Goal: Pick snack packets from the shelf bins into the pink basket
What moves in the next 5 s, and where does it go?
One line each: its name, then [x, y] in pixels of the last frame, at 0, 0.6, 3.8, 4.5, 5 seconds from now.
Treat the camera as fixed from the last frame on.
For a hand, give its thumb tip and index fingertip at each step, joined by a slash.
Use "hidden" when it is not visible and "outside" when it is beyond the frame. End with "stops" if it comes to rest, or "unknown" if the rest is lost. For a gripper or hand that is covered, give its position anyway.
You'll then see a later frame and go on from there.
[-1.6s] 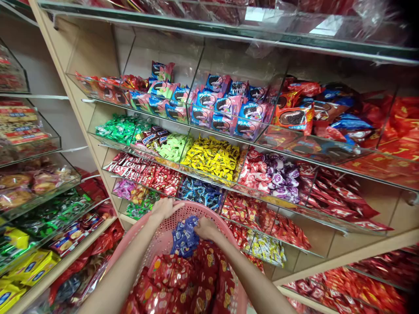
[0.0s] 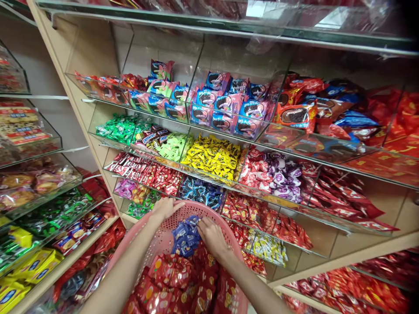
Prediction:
pink plastic basket: [178, 266] [175, 263] [162, 268] [158, 271] [158, 274]
left hand: [184, 203]/[173, 207] [184, 203]/[173, 206] [163, 209]/[148, 215] stops
right hand: [199, 225]/[198, 228] [207, 236]/[203, 230] unknown

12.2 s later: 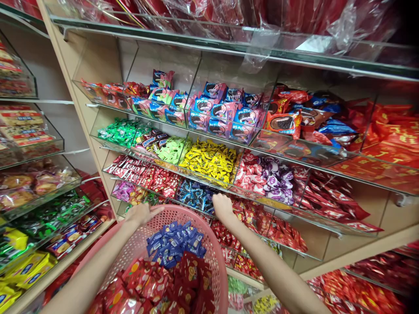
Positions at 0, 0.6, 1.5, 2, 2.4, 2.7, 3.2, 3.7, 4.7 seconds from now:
right hand: [216, 201]/[215, 202] [183, 222]/[184, 228] [209, 199]/[208, 200] unknown

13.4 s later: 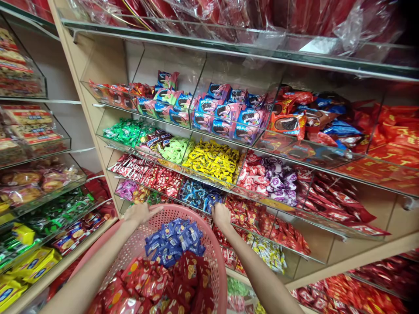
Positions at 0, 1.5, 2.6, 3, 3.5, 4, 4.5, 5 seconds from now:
pink plastic basket: [155, 269] [154, 276] stops
right hand: [214, 207]/[215, 211] [179, 257]/[179, 261] [217, 200]/[217, 203] [217, 197]/[217, 200] [181, 247]/[185, 255] [191, 228]/[191, 231] [216, 202]/[215, 197] [217, 202]/[215, 194]

